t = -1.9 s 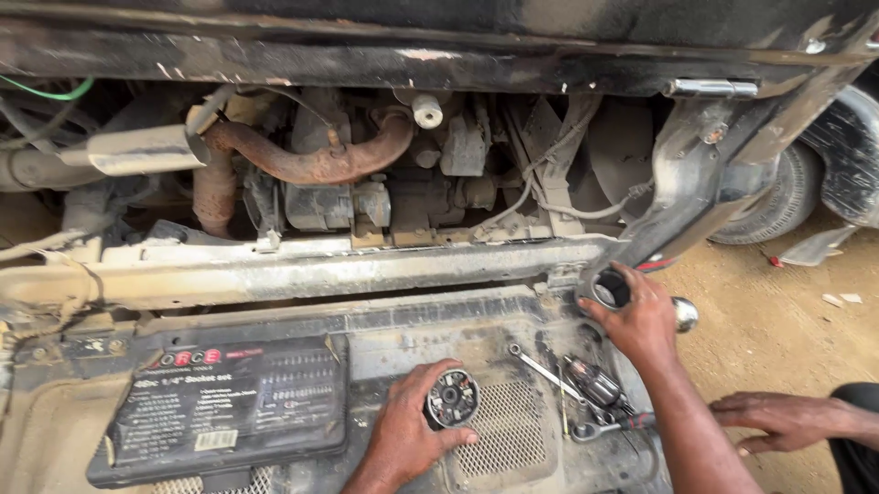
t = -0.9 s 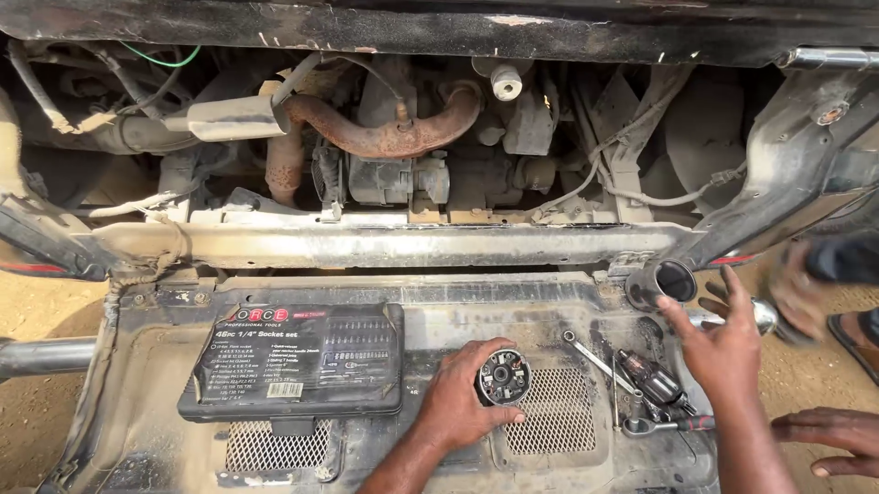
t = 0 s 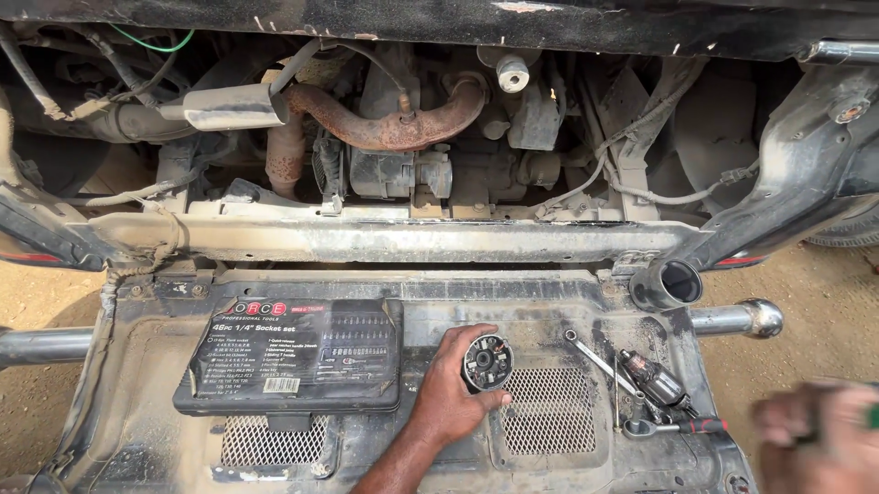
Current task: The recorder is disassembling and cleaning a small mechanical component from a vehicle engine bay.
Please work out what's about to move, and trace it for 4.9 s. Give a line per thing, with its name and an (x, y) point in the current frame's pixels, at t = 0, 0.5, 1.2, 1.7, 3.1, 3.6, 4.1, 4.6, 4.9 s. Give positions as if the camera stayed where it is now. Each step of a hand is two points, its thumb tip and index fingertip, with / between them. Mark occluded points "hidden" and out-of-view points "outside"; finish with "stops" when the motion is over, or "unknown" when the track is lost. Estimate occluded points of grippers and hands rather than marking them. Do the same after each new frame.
round motor end cap with brush holder: (486, 362) (485, 365) (490, 373) (492, 372) (498, 370) (496, 380) (487, 397) stops
green-handled screwdriver: (868, 416) (564, 432) (608, 420) (614, 406) (585, 373) (591, 382) (587, 396) (598, 408) (594, 406)
left hand: (516, 404)/(496, 330) (501, 399)/(499, 333) (494, 398)/(503, 339) (498, 402)/(502, 341) (499, 400)/(504, 344) (512, 425)/(507, 337) (526, 457)/(485, 362) (506, 442)/(493, 374) (501, 429)/(496, 370)
right hand: (698, 462)/(688, 430) (558, 453)/(565, 433) (611, 443)/(607, 407) (616, 428)/(607, 394) (607, 399)/(592, 373) (596, 397)/(579, 369) (588, 410)/(576, 391) (596, 420)/(596, 405) (600, 420)/(593, 413)

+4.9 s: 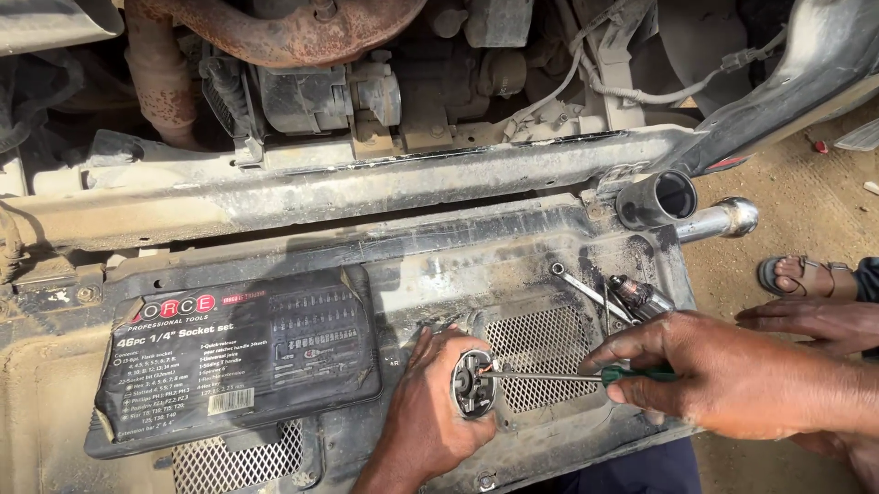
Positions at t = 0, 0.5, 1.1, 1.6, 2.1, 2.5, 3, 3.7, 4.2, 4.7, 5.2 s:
left hand: (497, 415)/(482, 347) (496, 410)/(485, 344) (508, 439)/(483, 331) (491, 410)/(489, 349) (478, 404)/(471, 370) (487, 402)/(472, 365) (496, 402)/(465, 383) (486, 408)/(484, 355) (486, 422)/(489, 348) stops
right hand: (616, 398)/(600, 381) (618, 398)/(601, 382) (616, 391)/(600, 364) (609, 390)/(603, 385) (617, 394)/(593, 383) (619, 396)/(594, 388) (655, 411)/(593, 373) (625, 386)/(642, 360) (606, 398)/(611, 339) (637, 432)/(628, 381) (626, 390)/(645, 376)

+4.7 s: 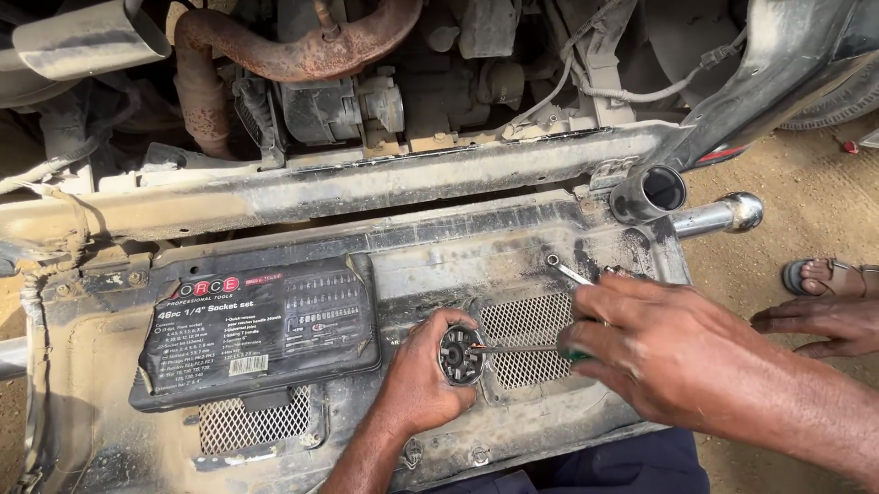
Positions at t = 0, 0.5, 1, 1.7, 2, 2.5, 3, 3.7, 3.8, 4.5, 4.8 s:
green-handled screwdriver: (566, 349) (573, 347) (568, 343) (571, 346) (570, 346) (568, 344) (562, 347) (585, 333) (561, 344) (522, 328) (545, 275)
small carbon brush with copper lead: hidden hidden hidden hidden hidden hidden hidden (490, 353) (490, 353) (496, 338) (519, 293)
left hand: (465, 392)/(470, 328) (470, 391)/(473, 326) (472, 392)/(476, 326) (469, 393)/(473, 325) (470, 394)/(473, 327) (471, 396)/(472, 326) (469, 395)/(472, 326) (472, 393)/(470, 312) (473, 401)/(463, 300) (469, 398)/(453, 287) (470, 399)/(453, 286)
right hand: (584, 387)/(580, 345) (589, 360)/(611, 350) (572, 389)/(558, 318) (601, 370)/(619, 344) (597, 369)/(614, 345) (579, 374)/(572, 309) (613, 375)/(571, 339) (580, 357)/(583, 331) (541, 371)/(545, 329) (503, 355)/(514, 349) (527, 301)/(534, 287)

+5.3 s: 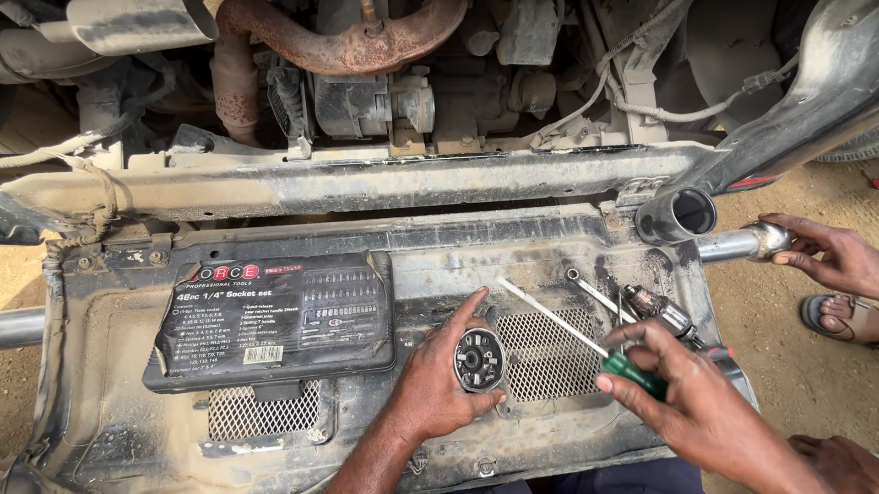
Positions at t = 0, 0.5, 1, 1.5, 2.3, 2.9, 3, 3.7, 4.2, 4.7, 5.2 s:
round motor end cap with brush holder: (478, 361) (481, 358) (479, 357) (468, 357) (470, 355) (472, 357) (474, 358) (467, 358) (471, 348) stops
green-handled screwdriver: (606, 355) (603, 421) (591, 414) (621, 394) (609, 416) (602, 412) (603, 413) (580, 391) (576, 390) (582, 371) (587, 372)
left hand: (505, 406)/(481, 292) (512, 405)/(486, 289) (514, 409)/(489, 288) (489, 400)/(480, 301) (484, 389)/(476, 292) (472, 399)/(481, 299) (472, 398)/(485, 305) (471, 396)/(487, 305) (485, 374)/(482, 312) (475, 367)/(481, 310) (476, 363)/(483, 315)
right hand: (597, 385)/(603, 348) (616, 453)/(604, 421) (598, 445)/(586, 416) (627, 426)/(620, 389) (613, 445)/(605, 417) (607, 438)/(591, 407) (606, 438)/(588, 408) (585, 414)/(567, 377) (581, 407)/(570, 393) (581, 387)/(574, 390) (587, 383)/(578, 387)

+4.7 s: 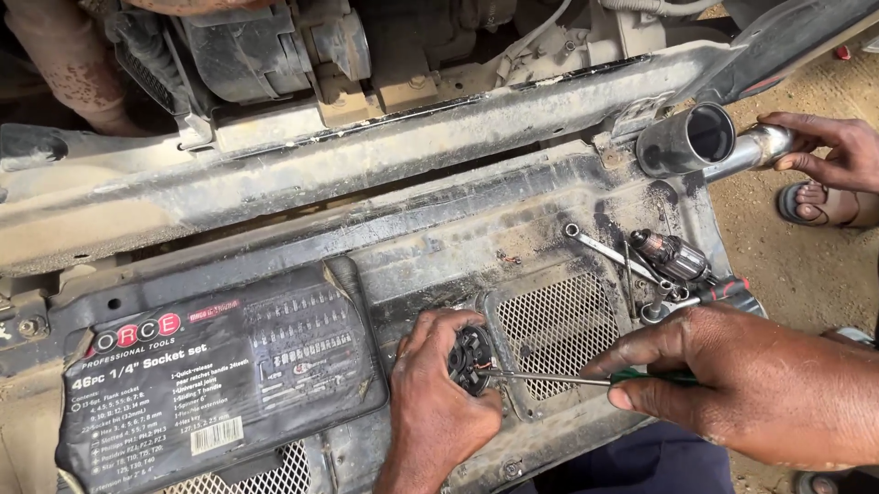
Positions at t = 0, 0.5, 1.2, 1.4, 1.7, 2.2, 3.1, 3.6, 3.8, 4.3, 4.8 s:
green-handled screwdriver: (611, 381) (616, 382) (595, 382) (577, 362) (600, 365) (599, 388) (613, 404) (617, 404) (624, 408) (615, 399) (617, 401)
left hand: (480, 391)/(475, 321) (480, 384)/(477, 324) (487, 390)/(481, 329) (465, 376)/(450, 323) (471, 382)/(467, 311) (483, 402)/(474, 329) (480, 407)/(475, 334) stops
right hand: (617, 409)/(602, 401) (622, 400)/(604, 395) (639, 416)/(605, 393) (640, 409)/(581, 367) (626, 393)/(614, 361) (605, 417)/(604, 359) (627, 435)/(620, 381) (638, 431)/(610, 375) (636, 447)/(627, 403) (635, 424)/(628, 376) (626, 438)/(602, 376)

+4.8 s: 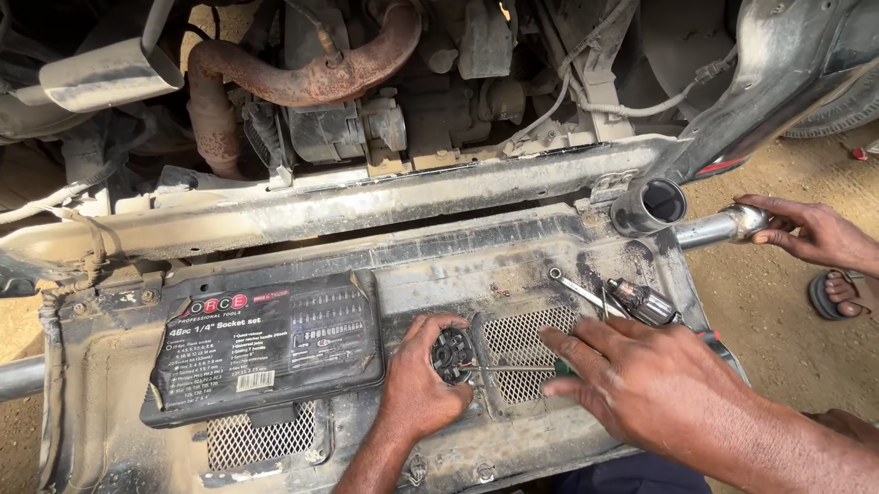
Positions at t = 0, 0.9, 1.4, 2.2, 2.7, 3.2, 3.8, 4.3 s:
green-handled screwdriver: (558, 368) (556, 365) (586, 362) (575, 366) (562, 358) (609, 381) stops
left hand: (462, 386)/(464, 325) (460, 388)/(464, 325) (463, 379)/(457, 317) (467, 371)/(451, 310) stops
right hand: (562, 397)/(550, 351) (568, 396)/(554, 355) (612, 389)/(586, 344) (582, 390)/(572, 353) (536, 376)/(530, 340) (484, 371)/(476, 352) (506, 317)/(504, 289) (461, 390)/(458, 359)

